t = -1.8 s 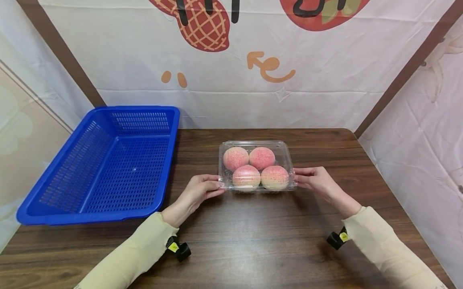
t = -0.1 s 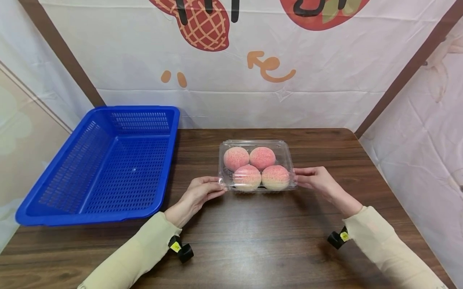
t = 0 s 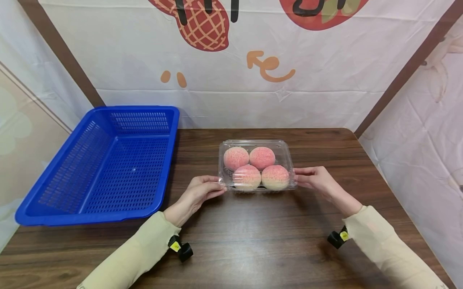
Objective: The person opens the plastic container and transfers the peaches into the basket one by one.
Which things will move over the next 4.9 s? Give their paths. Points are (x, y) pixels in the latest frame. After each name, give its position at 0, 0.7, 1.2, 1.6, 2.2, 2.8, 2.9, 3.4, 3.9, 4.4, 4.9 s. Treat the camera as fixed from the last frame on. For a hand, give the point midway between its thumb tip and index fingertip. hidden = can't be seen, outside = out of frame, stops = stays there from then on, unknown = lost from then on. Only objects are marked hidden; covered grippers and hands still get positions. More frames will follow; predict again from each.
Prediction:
left hand: (212, 184) (212, 177) (210, 171) (211, 168) (211, 158) (210, 148) (211, 147) (210, 143) (208, 149) (212, 152) (212, 155)
right hand: (285, 174) (284, 174) (284, 172) (286, 169) (288, 158) (290, 148) (290, 148) (286, 143) (283, 150) (280, 154) (278, 156)

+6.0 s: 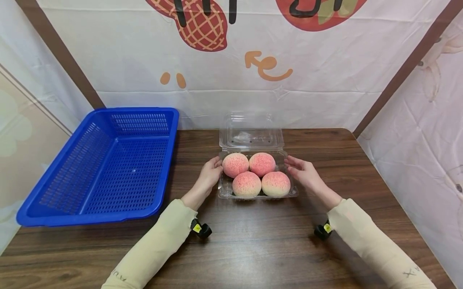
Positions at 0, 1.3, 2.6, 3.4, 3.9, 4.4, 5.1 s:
left hand: (211, 162) (212, 160) (227, 155) (231, 162) (233, 161) stops

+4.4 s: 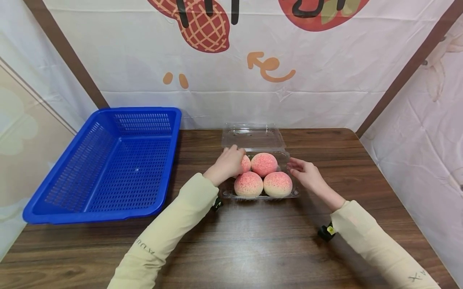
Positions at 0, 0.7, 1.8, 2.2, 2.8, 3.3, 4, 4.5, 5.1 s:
pink peach: (240, 165) (240, 165) (238, 164) (238, 163) (237, 161) (237, 159) (235, 153) (231, 147) (226, 140)
left hand: (236, 162) (236, 164) (237, 163) (237, 162) (237, 159) (236, 156) (234, 151) (231, 145) (226, 138)

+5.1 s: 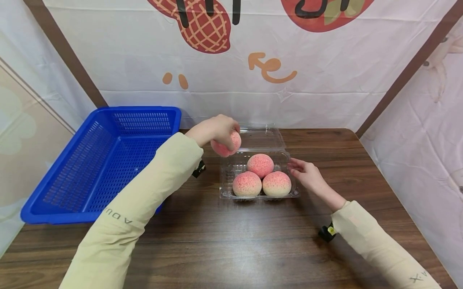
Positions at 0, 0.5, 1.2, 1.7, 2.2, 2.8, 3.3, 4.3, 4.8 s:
pink peach: (226, 142) (218, 137) (206, 131) (196, 127) (185, 124) (171, 122) (160, 121) (147, 129) (147, 134)
left hand: (226, 140) (219, 134) (205, 128) (196, 123) (185, 119) (172, 117) (160, 116) (148, 123) (147, 128)

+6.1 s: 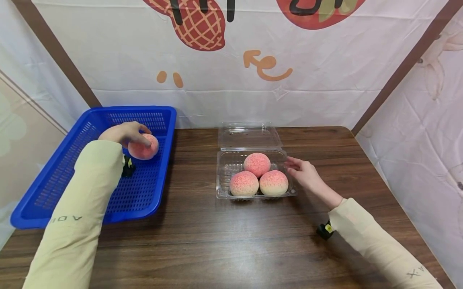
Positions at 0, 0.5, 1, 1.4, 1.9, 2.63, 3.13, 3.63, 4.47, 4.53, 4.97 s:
left hand: (142, 141) (144, 141) (145, 128) (146, 117) (148, 110) (156, 108) (163, 107) (170, 109) (184, 108) (185, 108) (192, 108)

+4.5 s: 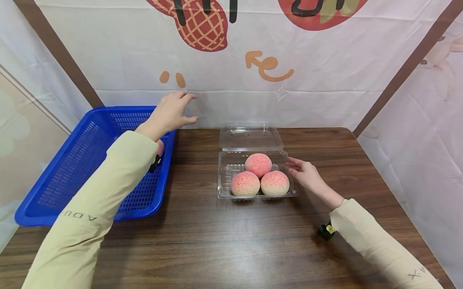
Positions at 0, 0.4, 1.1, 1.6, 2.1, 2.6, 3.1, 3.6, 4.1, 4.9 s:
left hand: (187, 108) (194, 108) (203, 110) (210, 111) (217, 113) (224, 116) (232, 120) (239, 123) (246, 128) (252, 138)

